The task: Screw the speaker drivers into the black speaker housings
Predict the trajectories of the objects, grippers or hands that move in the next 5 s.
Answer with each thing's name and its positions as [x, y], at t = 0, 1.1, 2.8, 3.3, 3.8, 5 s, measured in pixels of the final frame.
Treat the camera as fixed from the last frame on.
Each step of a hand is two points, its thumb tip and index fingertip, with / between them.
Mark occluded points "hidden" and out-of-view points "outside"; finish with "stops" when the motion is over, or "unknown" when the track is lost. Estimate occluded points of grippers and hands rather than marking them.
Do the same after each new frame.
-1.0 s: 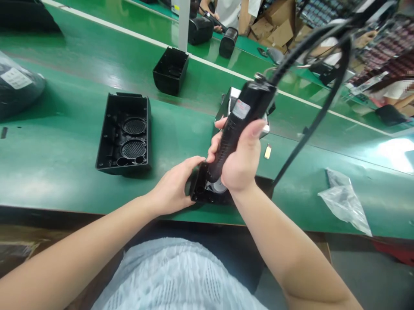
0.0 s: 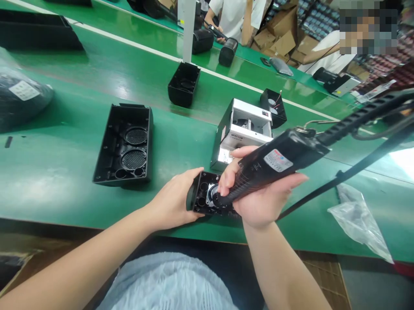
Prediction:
black electric screwdriver: [268, 165] [269, 160] hidden [329, 228] [287, 224] hidden
black speaker housing with two fitted drivers: [223, 196] [223, 197] [278, 214] [229, 215] [227, 213] [226, 213]
left hand: [202, 211]/[206, 171] [199, 215]/[211, 183] [182, 307]/[192, 254] [203, 232]/[202, 211] [206, 233]/[209, 204] [208, 235]/[210, 205]

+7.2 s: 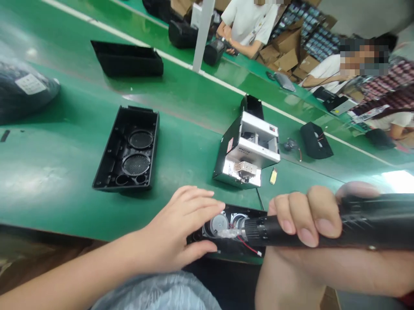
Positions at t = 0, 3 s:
left hand: [214, 245]/[225, 210] [190, 256]/[224, 207]

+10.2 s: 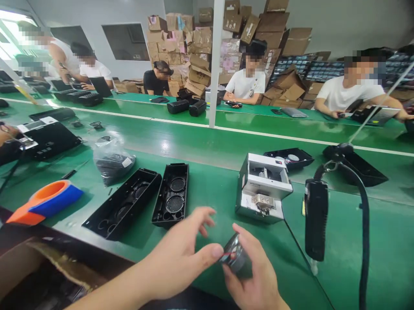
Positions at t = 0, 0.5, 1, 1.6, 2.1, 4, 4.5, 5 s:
black speaker housing: [173, 195] [185, 207] [203, 251] [218, 246] [216, 252] hidden [227, 240] [227, 240]
round speaker driver with red wire: [234, 253] [258, 244] [258, 246] [235, 242] [239, 248] hidden [246, 241] [246, 241]
round speaker driver with red wire: hidden hidden hidden hidden hidden [106, 132] [134, 180] outside
left hand: [220, 241]/[213, 214] [188, 247]/[186, 250] [174, 268]/[186, 223] [215, 237]/[220, 244] [203, 294]/[200, 220] [127, 132]/[128, 125] unknown
right hand: [228, 260]/[239, 236] [266, 245]/[253, 228] [257, 257]/[255, 229] [243, 257]/[231, 237] [250, 263]/[235, 246] unknown

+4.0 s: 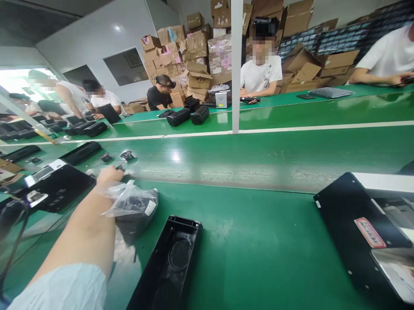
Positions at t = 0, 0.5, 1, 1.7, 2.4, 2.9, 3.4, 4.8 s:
round speaker driver with red wire: [120, 170] [185, 275] hidden hidden outside outside outside outside

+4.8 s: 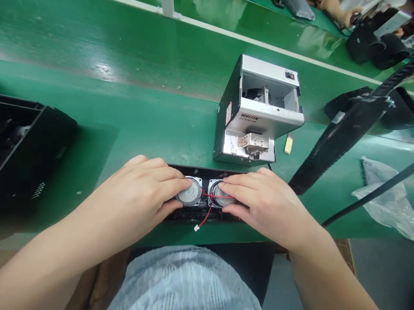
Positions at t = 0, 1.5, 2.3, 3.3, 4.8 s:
black electric screwdriver: [333, 142] hidden hidden outside hidden
left hand: [185, 195]/[190, 189] [214, 196]/[217, 193] [215, 203]/[219, 192] [216, 199]/[222, 190] [218, 202]/[221, 190]

